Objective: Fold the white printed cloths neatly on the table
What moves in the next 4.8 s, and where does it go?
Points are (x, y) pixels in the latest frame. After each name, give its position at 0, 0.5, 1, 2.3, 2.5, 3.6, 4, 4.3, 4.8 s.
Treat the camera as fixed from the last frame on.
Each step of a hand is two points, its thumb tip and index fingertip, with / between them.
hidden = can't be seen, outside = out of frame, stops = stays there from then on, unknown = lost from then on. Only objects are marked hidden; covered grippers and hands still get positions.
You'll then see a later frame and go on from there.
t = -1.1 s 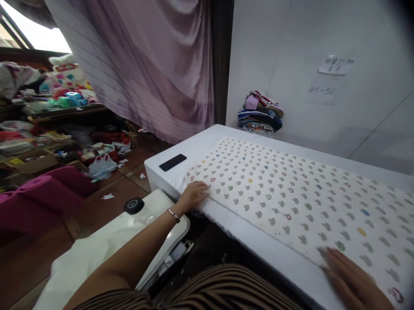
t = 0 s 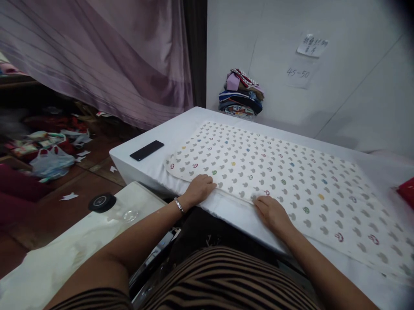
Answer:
white mushroom-print cloth: (268, 168) (267, 169) (267, 167) (267, 168) (266, 167) (262, 166) (259, 165) stops
left hand: (215, 186)/(214, 187) (212, 185)/(210, 189) (211, 186)/(211, 189) (222, 194)/(221, 196) (225, 193)/(223, 195) (224, 200)/(223, 199) (222, 197)/(223, 197) (220, 200)/(221, 199) (215, 195)/(215, 195)
right hand: (257, 206)/(253, 206) (259, 205)/(252, 203) (256, 208)/(252, 208) (261, 208)/(254, 208) (261, 211)/(256, 212) (251, 211)/(253, 214) (252, 210)/(247, 204) (250, 212)/(242, 209) (233, 200)/(226, 200)

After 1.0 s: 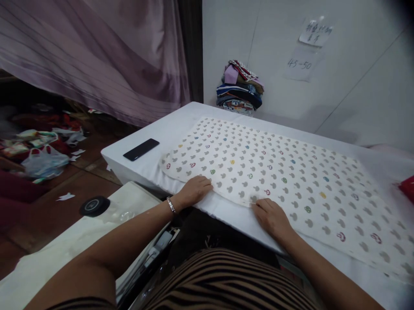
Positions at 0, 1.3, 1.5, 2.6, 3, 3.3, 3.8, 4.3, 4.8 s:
white mushroom-print cloth: (268, 166) (268, 167) (267, 166) (262, 165) (259, 164) stops
left hand: (209, 187)/(209, 190) (221, 195)/(220, 196) (223, 194)/(222, 196) (223, 201)/(222, 200) (221, 198)/(222, 197) (218, 201)/(220, 200) (214, 195)/(213, 195) (204, 190)/(207, 188) (160, 164)/(155, 161)
right hand: (256, 208)/(252, 208) (261, 208)/(254, 208) (261, 212)/(256, 213) (251, 212)/(253, 215) (252, 210)/(246, 203) (250, 212)/(242, 209) (233, 201)/(225, 200) (218, 195)/(212, 194) (219, 196)/(211, 192)

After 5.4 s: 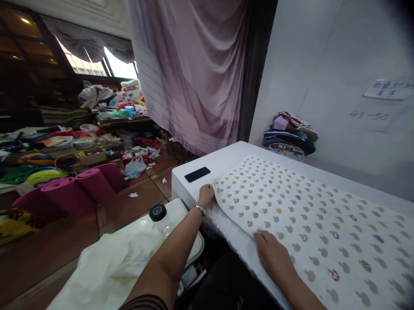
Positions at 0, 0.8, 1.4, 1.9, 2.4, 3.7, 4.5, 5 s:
white mushroom-print cloth: (321, 220) (320, 220) (319, 219) (317, 217) (315, 217) (315, 215) (313, 215) (317, 216)
right hand: (264, 245)/(255, 237) (259, 241)/(252, 233) (237, 218)/(236, 219) (234, 209)/(232, 208) (231, 209)/(227, 207) (229, 208)/(226, 209) (226, 206)/(223, 207) (239, 224)/(230, 213)

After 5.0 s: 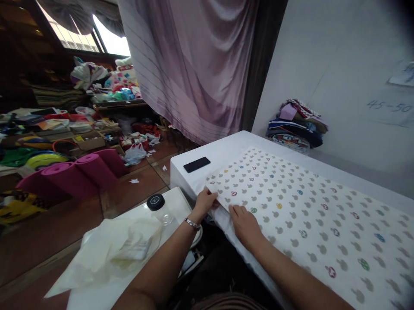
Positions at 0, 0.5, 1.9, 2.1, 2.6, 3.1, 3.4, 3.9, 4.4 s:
right hand: (237, 218)/(229, 207) (249, 226)/(236, 210) outside outside outside outside outside outside outside

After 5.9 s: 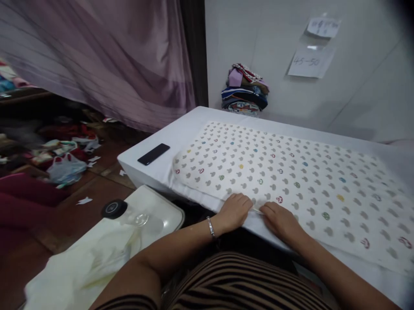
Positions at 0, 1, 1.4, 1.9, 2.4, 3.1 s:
left hand: (246, 210)/(249, 209) (212, 191)/(217, 190) (211, 193)/(216, 193) (210, 195)/(213, 195) (209, 193)/(210, 196) (207, 200)/(211, 198)
right hand: (265, 214)/(261, 216) (264, 217)/(257, 212) (262, 217)/(255, 215) (265, 217)/(256, 213) (265, 218)/(258, 217) (228, 201)/(218, 200)

